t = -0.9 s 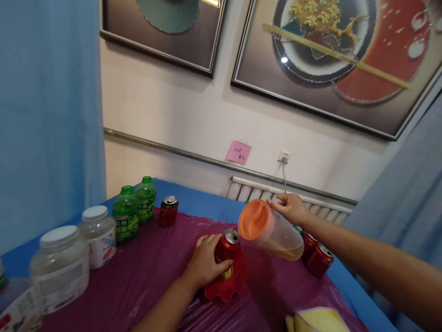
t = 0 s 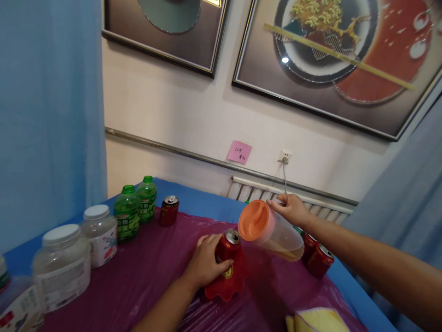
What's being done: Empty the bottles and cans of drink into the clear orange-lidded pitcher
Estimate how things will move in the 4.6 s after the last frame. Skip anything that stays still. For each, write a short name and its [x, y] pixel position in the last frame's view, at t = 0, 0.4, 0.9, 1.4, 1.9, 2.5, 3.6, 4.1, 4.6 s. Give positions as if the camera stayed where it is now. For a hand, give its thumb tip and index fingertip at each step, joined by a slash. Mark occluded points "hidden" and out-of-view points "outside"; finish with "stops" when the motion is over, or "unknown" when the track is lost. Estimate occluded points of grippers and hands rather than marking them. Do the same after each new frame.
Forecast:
right hand: [267, 202]/[285, 208] [267, 202]/[285, 208] [267, 202]/[285, 208] [267, 202]/[285, 208] [265, 203]/[284, 209] [266, 203]/[284, 209] [266, 205]/[285, 210] [273, 203]/[289, 214] [289, 215]/[292, 231]

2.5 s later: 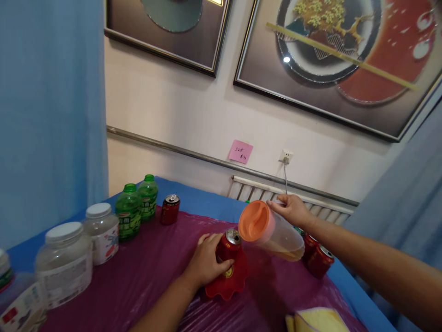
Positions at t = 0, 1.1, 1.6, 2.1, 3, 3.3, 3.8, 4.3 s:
red can with silver top: [229, 247] [229, 247] [229, 247] [230, 247] [230, 246] [231, 245] [240, 253] [326, 282]
left hand: [230, 262]/[229, 238] [230, 263]/[229, 237] [230, 262]/[229, 237] [229, 260]/[228, 236] [229, 258]/[229, 235] [231, 257]/[229, 233] [235, 263]/[236, 232] [231, 241]/[227, 225]
right hand: [267, 202]/[286, 208] [267, 204]/[286, 209] [275, 203]/[290, 214] [290, 215]/[293, 231] unknown

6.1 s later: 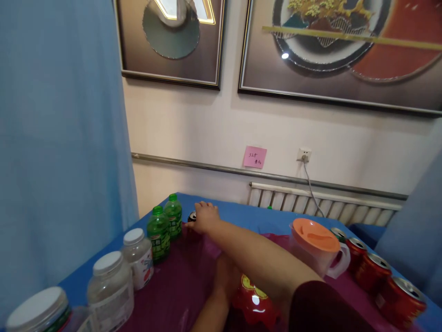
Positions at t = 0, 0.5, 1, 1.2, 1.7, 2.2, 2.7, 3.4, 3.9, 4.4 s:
red can with black rim: [193, 224] [205, 217] [258, 248] [264, 256] [253, 250] [251, 249] [253, 251] [258, 256] stops
left hand: [244, 251]/[245, 253] [243, 255]/[243, 246] [255, 257]/[245, 230] [269, 268]/[260, 237] [263, 260]/[252, 239] [260, 259]/[250, 241] [260, 264]/[251, 241] [263, 272]/[256, 247] [263, 275]/[255, 248] [266, 277]/[256, 249]
right hand: [186, 226]/[195, 210] [204, 221]/[206, 205] [260, 254]/[261, 219] [272, 268]/[268, 224] [322, 273]/[322, 255] [342, 238]/[337, 250] [327, 218]/[337, 234] [310, 207]/[334, 217] [300, 207]/[324, 214] [298, 208]/[322, 214]

